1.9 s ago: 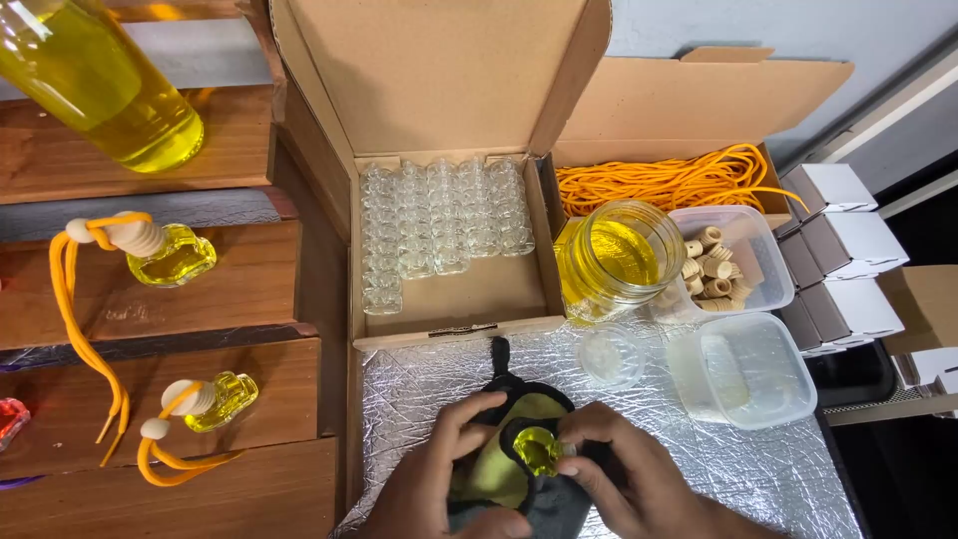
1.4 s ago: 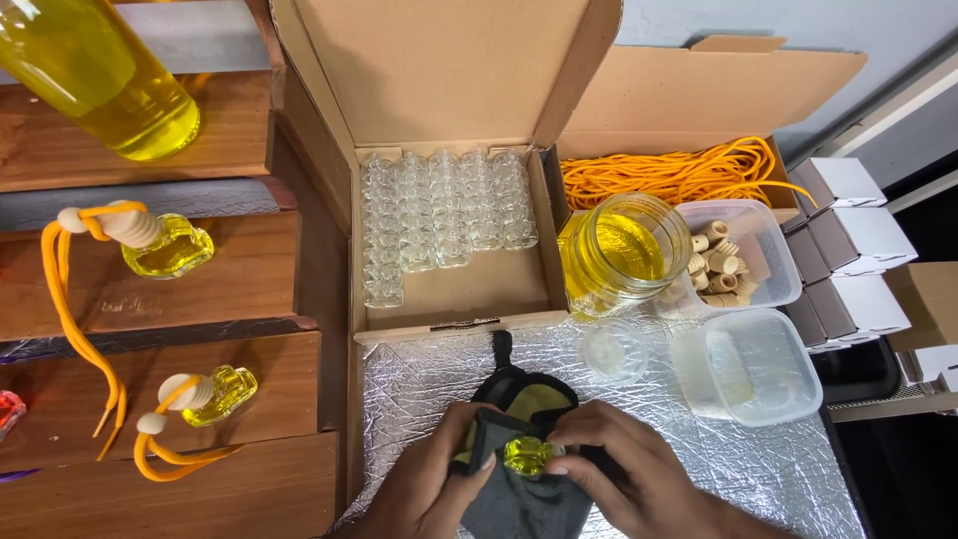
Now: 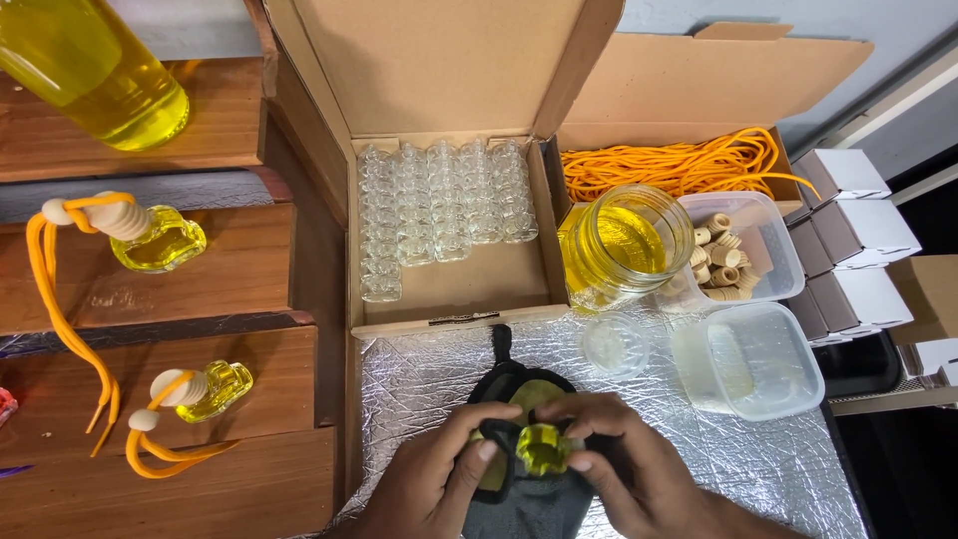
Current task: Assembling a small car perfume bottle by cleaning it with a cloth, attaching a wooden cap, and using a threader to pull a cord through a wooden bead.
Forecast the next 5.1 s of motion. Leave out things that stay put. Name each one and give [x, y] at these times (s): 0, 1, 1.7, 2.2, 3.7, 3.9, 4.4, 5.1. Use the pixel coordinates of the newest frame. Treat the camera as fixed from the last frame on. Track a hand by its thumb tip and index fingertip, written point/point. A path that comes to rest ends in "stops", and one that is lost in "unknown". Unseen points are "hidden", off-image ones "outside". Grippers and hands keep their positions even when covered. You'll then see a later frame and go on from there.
small car-shaped glass bottle of yellow perfume: [543, 449] [576, 429] [588, 397] [566, 436] [520, 406] [499, 385] [492, 370] [492, 370]
dark gray and green cleaning cloth: [522, 458] [534, 467] [547, 474] outside hidden hidden hidden hidden
left hand: [489, 446]/[514, 412] [496, 521]/[527, 407] [527, 510]/[550, 483] outside [503, 420]/[505, 400] [495, 409]/[489, 367] [506, 418]/[479, 385] [545, 490]/[571, 474]
right hand: [577, 460]/[567, 436] [615, 450]/[604, 422] [611, 410]/[609, 393] [588, 457]/[579, 425] [548, 443]/[548, 402] [546, 447]/[534, 405] [553, 471]/[541, 425] [766, 220]/[739, 207]

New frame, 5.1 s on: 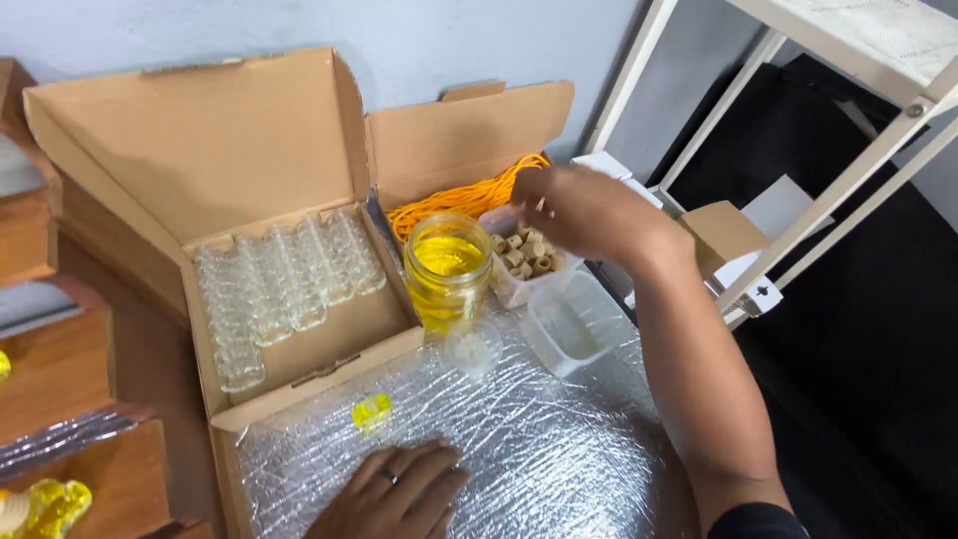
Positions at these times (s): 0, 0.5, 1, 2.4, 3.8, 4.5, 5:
ribbed wooden cap: hidden hidden hidden [514, 225] [415, 459] stops
left hand: [447, 501]/[465, 475] [479, 500]/[468, 472] [444, 500]/[462, 473] [441, 512]/[462, 477] [402, 480]/[408, 444] stops
right hand: [527, 212]/[511, 209] [508, 233]/[489, 250] [549, 233]/[540, 246] [538, 221]/[489, 228] [427, 461]/[421, 453] [424, 472]/[425, 453] [430, 449]/[414, 440]

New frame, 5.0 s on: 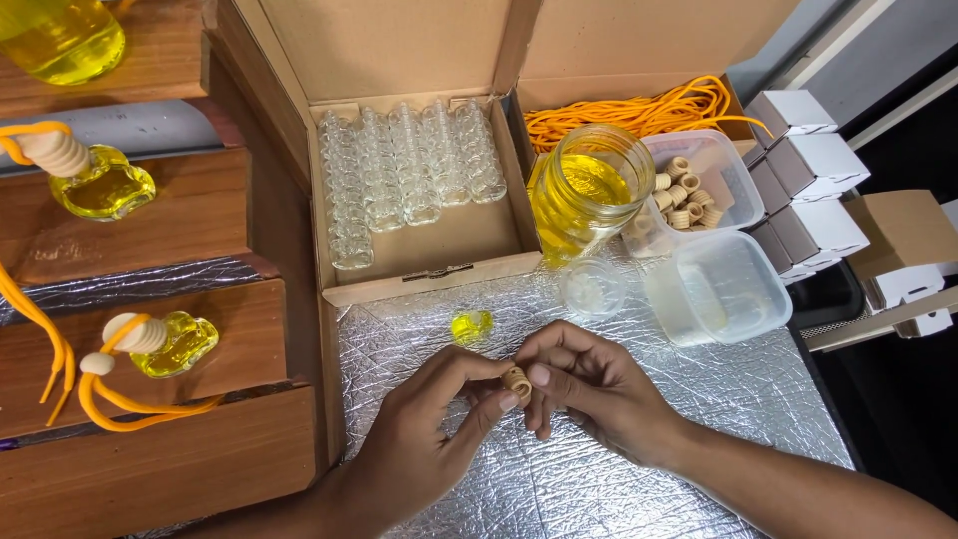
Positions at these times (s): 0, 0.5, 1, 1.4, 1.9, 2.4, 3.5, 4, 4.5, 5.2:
ribbed wooden cap: [516, 382] [517, 398] [522, 405] [520, 415] [520, 414] [522, 411] [502, 390] [488, 378] [500, 386] [519, 406]
orange cord: hidden hidden hidden [726, 88] [718, 46] outside [750, 455] [669, 509] [657, 512] [652, 506]
left hand: [512, 405]/[513, 375] [525, 424]/[519, 386] [515, 426]/[541, 391] [512, 435]/[543, 405] [513, 434]/[543, 403] [516, 430]/[545, 403] [489, 395]/[521, 364] [482, 382]/[511, 368] [493, 388]/[520, 376] [524, 433]/[518, 396]
right hand: [534, 383]/[517, 369] [535, 401]/[528, 395] [756, 256]/[738, 245] [717, 102]/[712, 100] [770, 28]/[767, 27] outside [526, 407]/[527, 386] [554, 409]/[563, 404] [546, 408]/[556, 395] [533, 404]/[518, 386]

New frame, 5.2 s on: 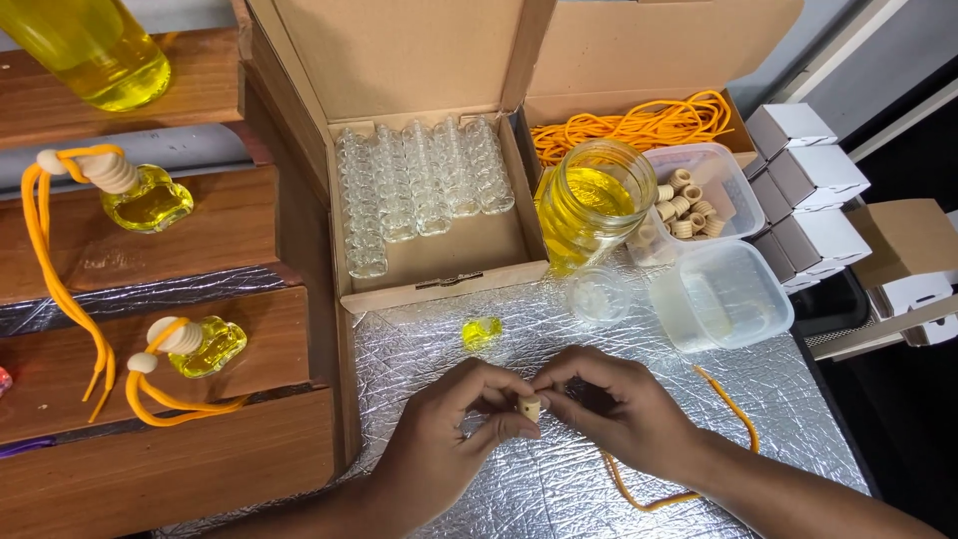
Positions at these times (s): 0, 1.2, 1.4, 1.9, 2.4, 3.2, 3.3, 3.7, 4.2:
ribbed wooden cap: [530, 407] [529, 401] [528, 387] [526, 382] [527, 394] [549, 392] [547, 397] stops
orange cord: [659, 503] [653, 500] [653, 494] [654, 487] [647, 487] [595, 401] [593, 403] [590, 405] [578, 396]
left hand: [535, 433]/[529, 398] [537, 431]/[519, 392] [525, 413]/[514, 389] [510, 395]/[514, 380] [511, 402]/[512, 394] [488, 390]/[488, 399] [489, 386]/[491, 394] [523, 410]/[524, 399] [523, 406]/[533, 388]
right hand: [543, 406]/[529, 388] [543, 402]/[525, 391] [550, 395]/[534, 380] [553, 397]/[543, 379] [537, 427]/[531, 373] [550, 415]/[545, 378] stops

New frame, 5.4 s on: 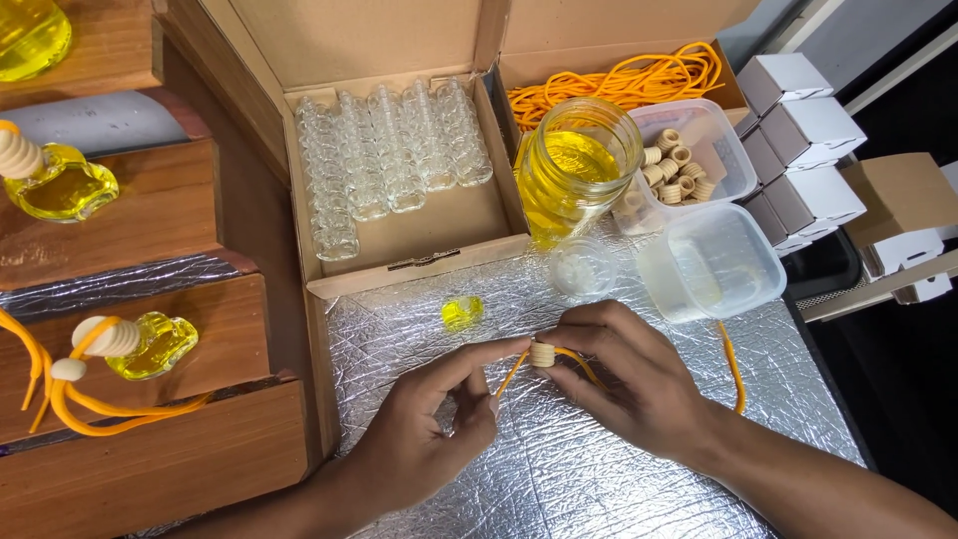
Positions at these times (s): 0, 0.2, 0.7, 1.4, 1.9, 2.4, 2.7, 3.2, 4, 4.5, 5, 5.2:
ribbed wooden cap: [542, 355] [544, 352] [548, 349] [552, 345] [554, 346] [555, 345] [558, 355] [524, 427] [524, 433] [547, 376] [567, 350] [569, 343]
orange cord: [582, 364] [585, 361] [587, 363] [585, 356] [585, 351] [588, 348] [591, 363] [706, 386] [699, 383] [549, 453] [546, 442] [555, 437]
left hand: [498, 412]/[527, 346] [500, 418]/[530, 342] [501, 442]/[530, 336] [497, 470]/[535, 333] [493, 480]/[536, 330] [492, 482]/[537, 329] [515, 449]/[536, 345] [520, 426]/[509, 417] [516, 427]/[524, 405] [514, 437]/[516, 402] [448, 421]/[469, 411] [456, 430]/[472, 441]
right hand: [548, 376]/[541, 336] [547, 373]/[544, 333] [553, 370]/[550, 330] [557, 368]/[556, 329] [559, 370]/[557, 327] [559, 368]/[561, 326] [555, 381]/[557, 339] [529, 449]/[524, 418] [537, 446]/[513, 423] [557, 395]/[539, 360] [573, 368]/[564, 333] [577, 360]/[568, 326]

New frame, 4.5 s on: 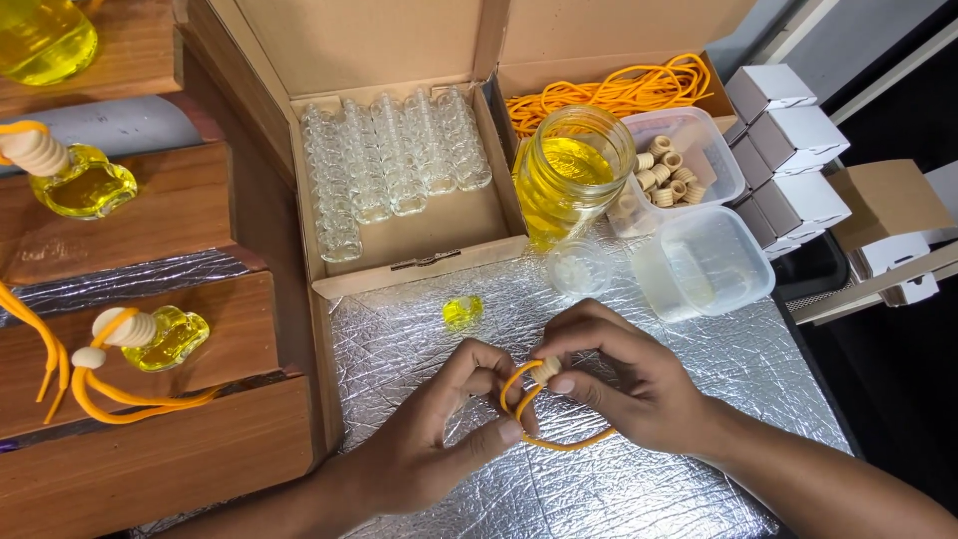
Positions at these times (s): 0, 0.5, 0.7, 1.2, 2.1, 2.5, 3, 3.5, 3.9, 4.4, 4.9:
ribbed wooden cap: [545, 370] [564, 345] [566, 338] [548, 355] [544, 376] [571, 320] [584, 302] [528, 370] [540, 360] [547, 354] [522, 461]
orange cord: [548, 443] [545, 433] [553, 429] [555, 441] [517, 457] [529, 417] [533, 419] [524, 455] [544, 435] [558, 423] [540, 503]
left hand: [514, 427]/[516, 395] [449, 415]/[470, 403] [457, 424]/[473, 433] [462, 412]/[472, 425] [522, 417]/[512, 411] [529, 431]/[527, 400] [533, 435]/[516, 412] [508, 390]/[510, 370] [504, 391]/[524, 357] [495, 418]/[532, 347] [519, 439]/[512, 421]
right hand: [555, 388]/[537, 354] [570, 362]/[561, 328] [574, 355]/[565, 322] [557, 375]/[543, 339] [556, 397]/[558, 374] [582, 339]/[587, 321] [596, 314]/[595, 291] [541, 379]/[526, 355] [547, 370]/[539, 351] [557, 363]/[547, 342] [537, 465]/[533, 441]

